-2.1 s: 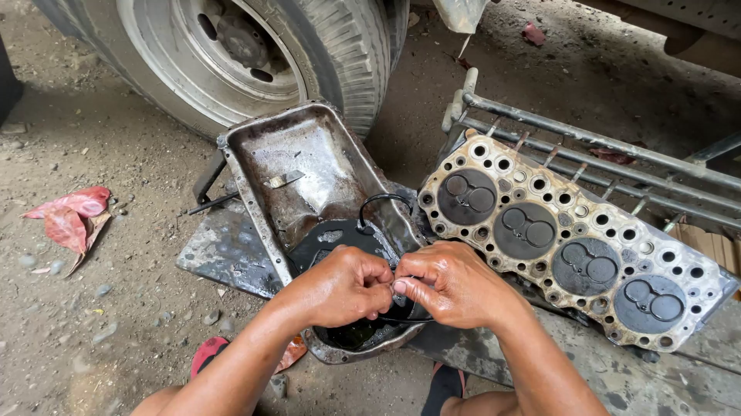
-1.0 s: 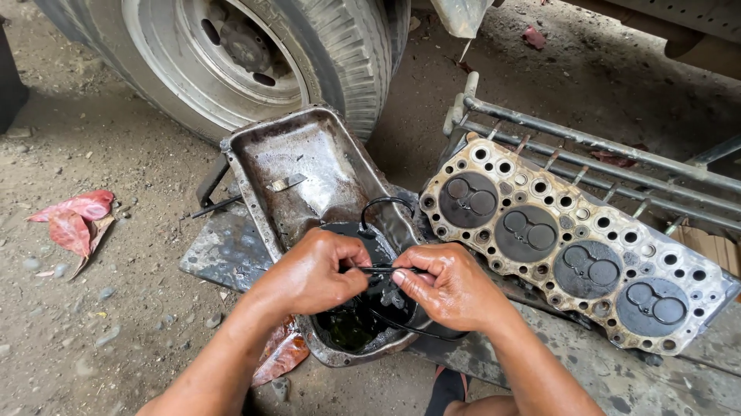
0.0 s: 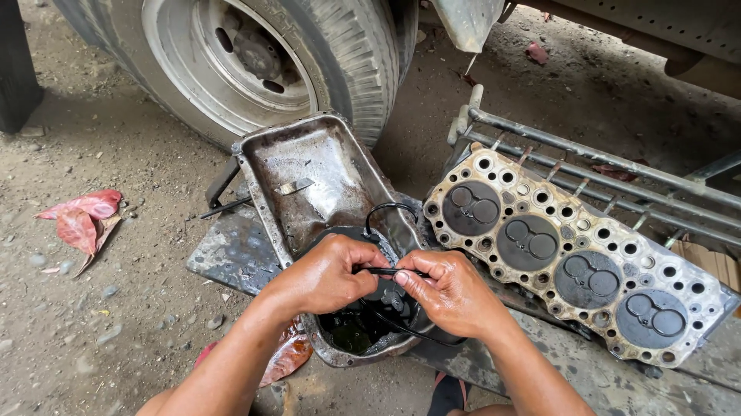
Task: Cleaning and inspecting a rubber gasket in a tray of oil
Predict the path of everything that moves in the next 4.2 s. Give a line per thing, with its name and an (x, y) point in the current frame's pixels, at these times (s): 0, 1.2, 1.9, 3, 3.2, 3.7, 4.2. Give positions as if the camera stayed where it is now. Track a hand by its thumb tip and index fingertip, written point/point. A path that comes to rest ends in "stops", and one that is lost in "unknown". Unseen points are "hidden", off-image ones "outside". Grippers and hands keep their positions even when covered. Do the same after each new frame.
black rubber gasket: (384, 272) (388, 265) (383, 275) (393, 277) (392, 279) (403, 270) (396, 269)
right hand: (404, 282)/(403, 284) (404, 273)/(395, 270) (398, 282)/(396, 276) (411, 274)/(402, 280) (412, 273)/(400, 280) (439, 262)/(428, 266) (413, 274)/(404, 273)

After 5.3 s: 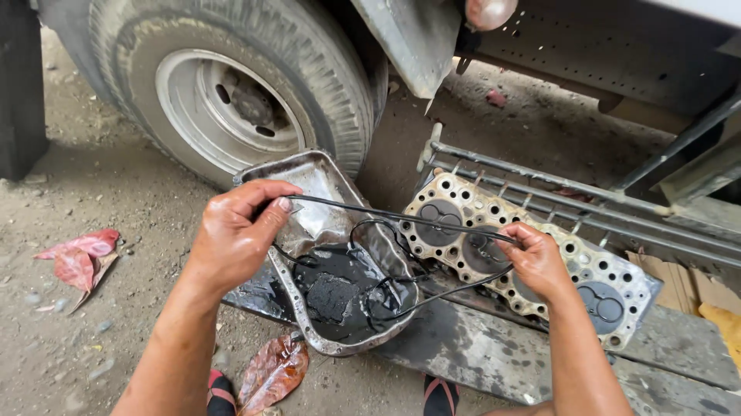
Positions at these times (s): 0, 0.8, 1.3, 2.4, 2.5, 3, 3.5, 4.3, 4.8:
black rubber gasket: (391, 216) (442, 188) (430, 261) (437, 281) (431, 276) (427, 285) (377, 236) (362, 235) (353, 255)
gray-green scouring pad: hidden hidden hidden hidden hidden (340, 276) (347, 262) (351, 263) (354, 285)
left hand: (285, 207)/(298, 197) (247, 134)/(260, 120) (321, 237)/(330, 225) (326, 270)/(333, 260) (322, 275)/(327, 266) (314, 284)/(315, 280) (351, 287)/(338, 251) (344, 276)/(352, 223) (339, 264)/(350, 265)
right hand: (496, 244)/(494, 241) (642, 270)/(646, 269) (531, 293)/(545, 301) (338, 339)/(320, 291) (341, 331)/(326, 296) (350, 298)/(350, 266) (364, 284)/(344, 241) (370, 246)/(363, 238) (359, 257)/(369, 263)

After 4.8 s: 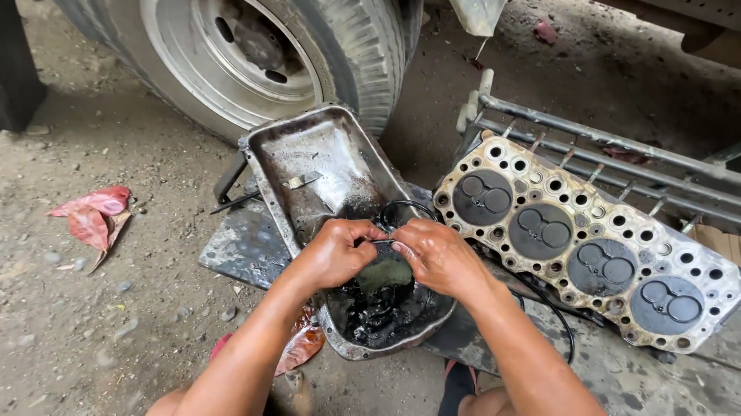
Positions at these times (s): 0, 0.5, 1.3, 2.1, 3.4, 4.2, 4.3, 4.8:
black rubber gasket: (384, 240) (388, 247) (386, 254) (389, 261) (394, 257) (386, 266) stops
gray-green scouring pad: (384, 274) (384, 271) (383, 274) (388, 276) (385, 286) (366, 296) (365, 296) hidden
left hand: (367, 249)/(379, 250) (380, 252)/(384, 256) (368, 262)/(382, 265) (384, 267)/(380, 276) (385, 268)/(392, 271) (367, 268)/(378, 267) (371, 272)/(376, 273) (375, 273)/(380, 276)
right hand: (393, 245)/(405, 252) (395, 248)/(400, 256) (404, 249)/(415, 264) (398, 255)/(403, 273) (402, 249)/(426, 273) (401, 276)/(399, 292) (402, 275)/(398, 284) (399, 268)/(393, 274)

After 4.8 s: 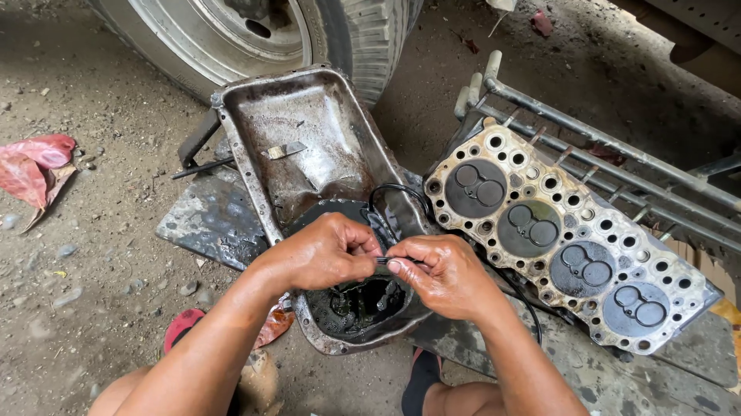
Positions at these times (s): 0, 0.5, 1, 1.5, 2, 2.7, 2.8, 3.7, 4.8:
black rubber gasket: (383, 260) (391, 262) (387, 262) (390, 261) (393, 275) (393, 270) stops
left hand: (371, 265)/(375, 268) (376, 266)/(380, 271) (371, 262)/(371, 275) (370, 265)/(379, 274) (395, 278)/(375, 291) (376, 276)/(375, 288) (375, 276)/(374, 288) (374, 278)/(382, 284) (387, 278)/(383, 285)

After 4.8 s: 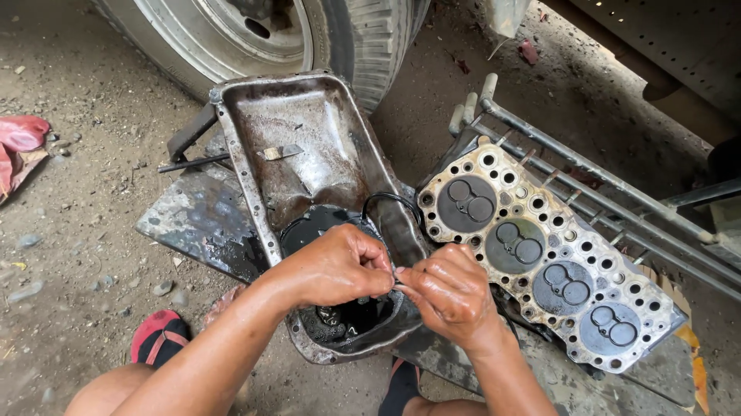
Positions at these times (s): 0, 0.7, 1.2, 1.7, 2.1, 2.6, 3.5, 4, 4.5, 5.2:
black rubber gasket: (395, 275) (403, 274) (396, 279) (398, 277) (398, 278) (397, 279) (411, 250) (418, 237) (397, 266) (396, 270)
left hand: (384, 283)/(380, 291) (367, 280)/(373, 284) (370, 280)/(390, 286) (377, 281)/(398, 285) (377, 282)/(396, 290) (380, 289)/(397, 289) (346, 270)/(349, 281) (352, 229)/(364, 227) (364, 276)/(398, 278) (366, 278)/(395, 283)
right hand: (396, 281)/(398, 276) (419, 277)/(424, 271) (409, 282)/(407, 274) (412, 274)/(412, 272) (411, 273)/(411, 271) (409, 273)/(408, 271) (460, 246)/(454, 242) (461, 251)/(453, 249) (408, 273)/(412, 268) (413, 276)/(420, 271)

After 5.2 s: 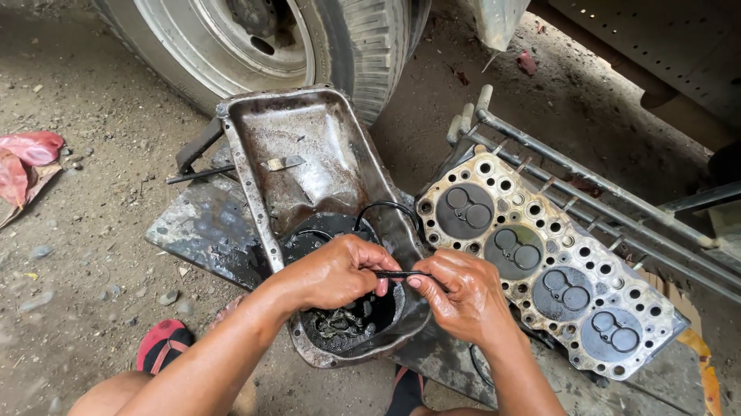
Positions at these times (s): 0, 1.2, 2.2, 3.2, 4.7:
black rubber gasket: (396, 274) (390, 276) (397, 282) (398, 281) (437, 259)
left hand: (366, 283)/(395, 287) (378, 284)/(391, 289) (382, 288)/(395, 296) (382, 291)/(402, 292) (286, 225)/(304, 222)
right hand: (413, 280)/(418, 275) (411, 283)/(410, 277) (408, 287)/(416, 291) (410, 286)/(420, 291) (360, 244)/(365, 253)

